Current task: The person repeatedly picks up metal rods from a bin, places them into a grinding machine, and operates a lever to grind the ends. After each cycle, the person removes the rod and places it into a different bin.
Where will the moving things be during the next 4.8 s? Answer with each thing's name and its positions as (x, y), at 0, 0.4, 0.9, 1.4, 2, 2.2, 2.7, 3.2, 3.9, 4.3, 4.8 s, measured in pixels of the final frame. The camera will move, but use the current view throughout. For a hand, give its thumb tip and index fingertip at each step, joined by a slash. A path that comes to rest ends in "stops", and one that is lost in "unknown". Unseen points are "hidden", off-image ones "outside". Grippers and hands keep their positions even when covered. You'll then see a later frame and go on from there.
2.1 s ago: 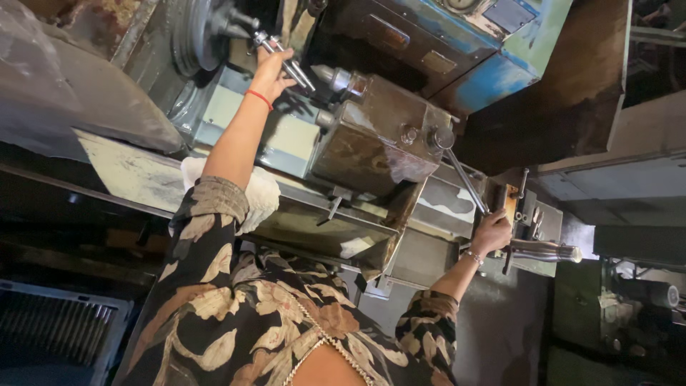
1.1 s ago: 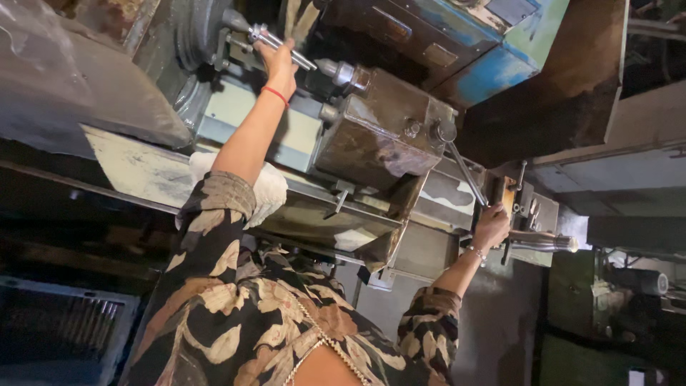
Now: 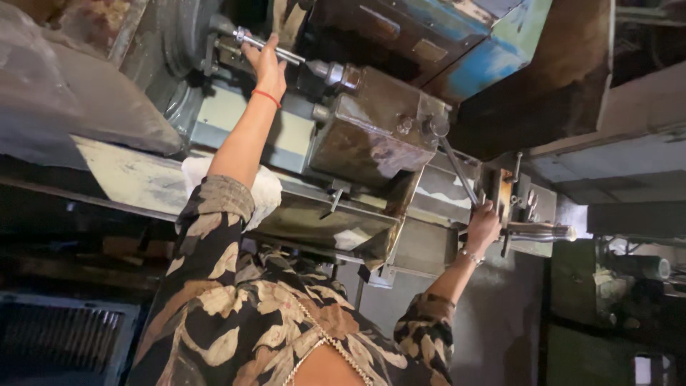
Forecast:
steel rod: (277, 55) (272, 59) (234, 124) (117, 255) (83, 295) (80, 302) (77, 311) (77, 314) hidden hidden hidden
metal drive dog clamp: (241, 43) (240, 44) (234, 106) (119, 252) (91, 294) (91, 300) (76, 316) (73, 312) (248, 294) (268, 301) (262, 309)
tailstock lever: (459, 168) (470, 177) stops
left hand: (276, 22)/(241, 16) (272, 20)/(246, 20) (248, 120)/(245, 131) (139, 243)/(117, 249) (101, 270)/(100, 292) (101, 279)/(96, 302) (93, 281)/(91, 308) (95, 305)/(102, 312) (75, 338)/(74, 349) (57, 336)/(55, 346) (8, 361)/(10, 365)
right hand: (490, 198)/(482, 209) (499, 217)/(480, 219) (391, 269)/(385, 268) (284, 238)/(276, 248) (125, 276)/(128, 288) (133, 275)/(130, 288) (100, 304)/(100, 299) (103, 308)/(102, 299) (266, 306)/(265, 300) (280, 313)/(278, 307) (273, 319)/(273, 311)

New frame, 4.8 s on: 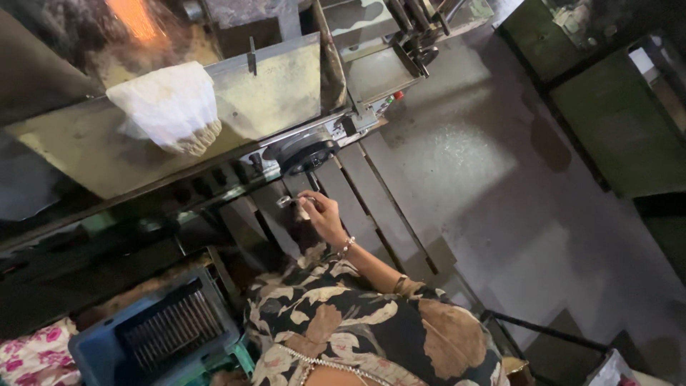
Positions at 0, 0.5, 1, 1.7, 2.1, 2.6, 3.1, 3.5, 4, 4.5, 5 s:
steel rod: hidden (198, 216) (331, 150) (336, 156) (323, 201) (320, 183) (320, 188) (307, 196) (287, 201) (254, 214) (208, 166)
metal drive dog clamp: (288, 200) (284, 175) (338, 141) (335, 144) (328, 167) (321, 176) (321, 177) (303, 180) (284, 187) (254, 205) (196, 129)
left hand: (153, 369)/(158, 372) (202, 215)/(207, 222) (337, 147)/(332, 136) (348, 144)/(344, 146) (332, 166)/(326, 176) (337, 171)/(330, 173) (338, 170)/(329, 173) (316, 179)/(314, 182) (296, 183)/(292, 190) (267, 200)/(265, 204) (212, 124)/(210, 126)
right hand: (302, 200)/(299, 198) (305, 176)/(299, 173) (357, 145)/(354, 138) (366, 144)/(360, 151) (352, 179)/(356, 167) (344, 183)/(350, 169) (346, 186)/(349, 174) (336, 201)/(342, 198) (326, 203)/(322, 204) (293, 232)/(303, 227) (298, 106)/(312, 106)

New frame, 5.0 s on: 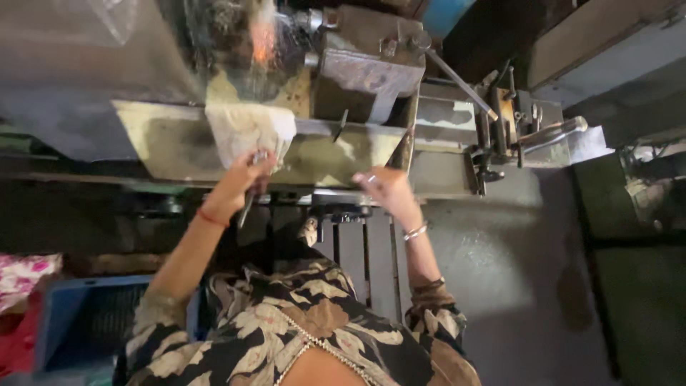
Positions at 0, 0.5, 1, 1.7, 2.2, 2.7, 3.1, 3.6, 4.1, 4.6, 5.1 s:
steel rod: hidden hidden (252, 22) (262, 33) (259, 30) (258, 34) (252, 35) (253, 29) (248, 42) (227, 77) (167, 225)
steel rod: (252, 193) (272, 52) (271, 55) (278, 43) (267, 18) (265, 23) (258, 16) (259, 11) stops
metal drive dog clamp: (259, 158) hidden hidden hidden (243, 9) (243, 13) (235, 9) (232, 7) (230, 5) (230, 5) hidden
metal drive dog clamp: hidden hidden (227, 16) (239, 15) (230, 18) (231, 22) (229, 26) (227, 24) (219, 36) (209, 49) (169, 221)
tailstock lever: (461, 83) (449, 82) (449, 90) (450, 85) (451, 83) (450, 81) (451, 81) (448, 84) (460, 83) stops
left hand: (275, 160)/(272, 160) (267, 2)/(263, 8) (251, 19)/(251, 17) (271, 9)/(260, 7) (261, 4)/(242, 1) (258, 7)/(246, 6) (241, 2)/(233, 1) outside outside/(236, 6) (228, 51)/(228, 79) (182, 214)/(168, 221)
right hand: (356, 180)/(368, 185) (481, 84)/(487, 95) (487, 96)/(485, 115) (493, 93)/(490, 112) (494, 94)/(494, 110) (495, 93)/(495, 109) (494, 92)/(494, 111) (484, 106)/(481, 121) (502, 133)/(479, 142) (420, 207)/(412, 207) (300, 199)/(295, 204)

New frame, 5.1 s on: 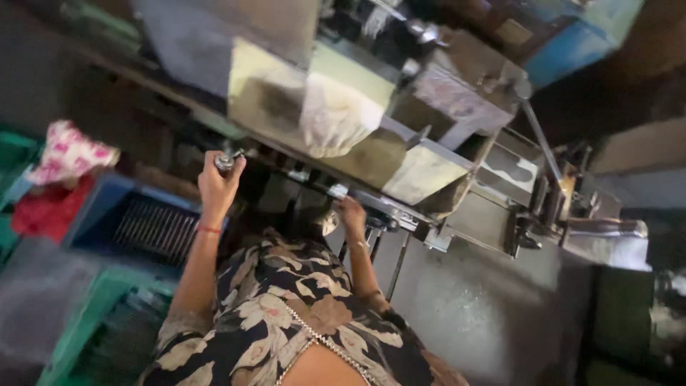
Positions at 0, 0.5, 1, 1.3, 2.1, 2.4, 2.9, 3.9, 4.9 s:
steel rod: (224, 164) (165, 213) (156, 236) (149, 229) (206, 232) hidden hidden hidden hidden
metal drive dog clamp: (227, 161) (166, 214) (162, 231) (152, 228) (236, 162) (317, 222) (343, 223) (319, 219) (315, 226)
left hand: (241, 160)/(226, 161) (175, 196)/(167, 203) (172, 216)/(157, 237) (157, 205)/(159, 225) (214, 225)/(212, 222) (183, 242)/(181, 236) (185, 221)/(178, 216) (186, 241)/(190, 236) (154, 292)/(140, 285)
right hand: (344, 189)/(337, 192) (191, 197)/(190, 211) (183, 207)/(178, 216) (173, 216)/(169, 214) (259, 173)/(258, 167) (333, 215)/(331, 212) (353, 229)/(352, 227) (331, 222)/(331, 219) (329, 228)/(327, 225)

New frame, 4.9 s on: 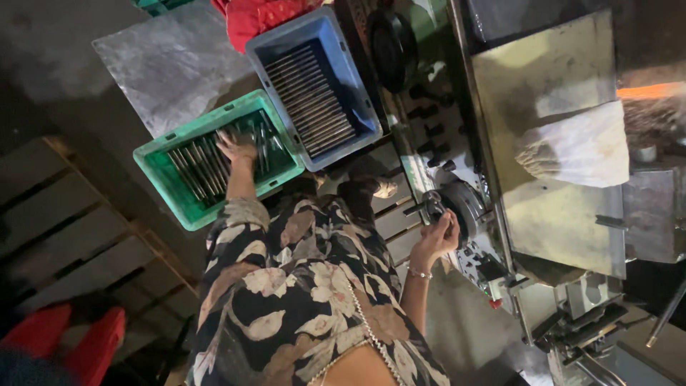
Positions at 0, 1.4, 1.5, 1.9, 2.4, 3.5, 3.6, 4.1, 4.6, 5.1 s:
steel rod: hidden hidden hidden hidden hidden hidden hidden hidden (658, 73) (641, 91)
steel rod: hidden (416, 178) (415, 174) (413, 192) (461, 213) (543, 204) (573, 205) (645, 122) (647, 112) (642, 115)
metal drive dog clamp: hidden hidden hidden hidden hidden hidden hidden hidden (659, 47) (649, 62)
metal drive dog clamp: (434, 203) (421, 168) (431, 157) (441, 176) (465, 206) (564, 196) (596, 199) hidden hidden hidden
tailstock lever: (667, 315) (667, 315) (667, 315) (667, 315) (667, 315) (667, 315) (667, 315) (654, 284) (637, 281) (640, 282)
left hand: (255, 136)/(246, 119) (432, 186)/(428, 171) (447, 171)/(437, 161) (449, 186)/(440, 183) (471, 222)/(465, 213) (563, 208)/(552, 201) (585, 213)/(575, 207) (684, 86)/(675, 85) (680, 70)/(668, 72) (672, 82)/(664, 81)
right hand: (448, 215)/(444, 210) (442, 177)/(422, 185) (446, 179)/(426, 186) (442, 194)/(448, 193) (460, 227)/(459, 218) (534, 230)/(515, 234) (561, 231)/(550, 243) (670, 317)/(651, 324) (641, 320)/(614, 324) (644, 322)/(618, 327)

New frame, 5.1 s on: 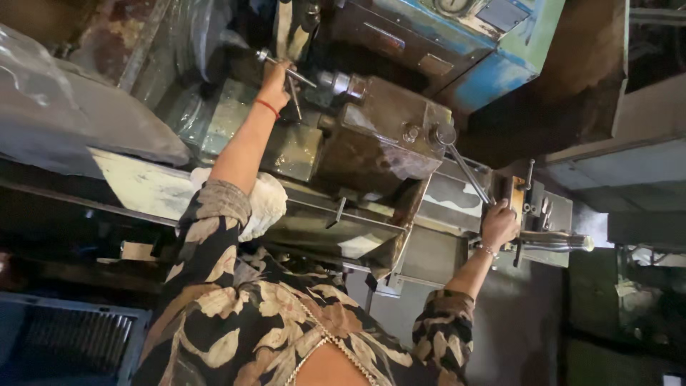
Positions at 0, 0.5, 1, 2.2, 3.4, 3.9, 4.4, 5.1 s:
steel rod: (289, 71) (289, 58) (270, 60) (259, 61) (257, 72) (209, 159) (89, 279) (34, 361)
steel rod: (294, 96) (299, 58) (279, 54) (281, 53) (280, 59) (280, 59) (280, 59) hidden
metal drive dog clamp: (264, 55) (264, 38) (242, 46) (227, 48) (227, 59) (208, 145) (93, 275) (36, 356)
metal drive dog clamp: hidden (277, 39) (250, 40) (247, 40) (248, 41) (248, 41) hidden hidden
left hand: (296, 48)/(294, 50) (296, 32)/(282, 29) (269, 32)/(251, 28) (254, 22)/(246, 21) (251, 27)/(239, 44) (230, 151)/(224, 162) (111, 266)/(100, 276) (50, 330)/(31, 358)
right hand: (506, 194)/(501, 211) (511, 191)/(506, 206) (503, 195)/(498, 211) (481, 215)/(486, 226) (467, 252)/(461, 256) (388, 287)/(383, 288) (197, 266)/(201, 269) (53, 322)/(53, 330)

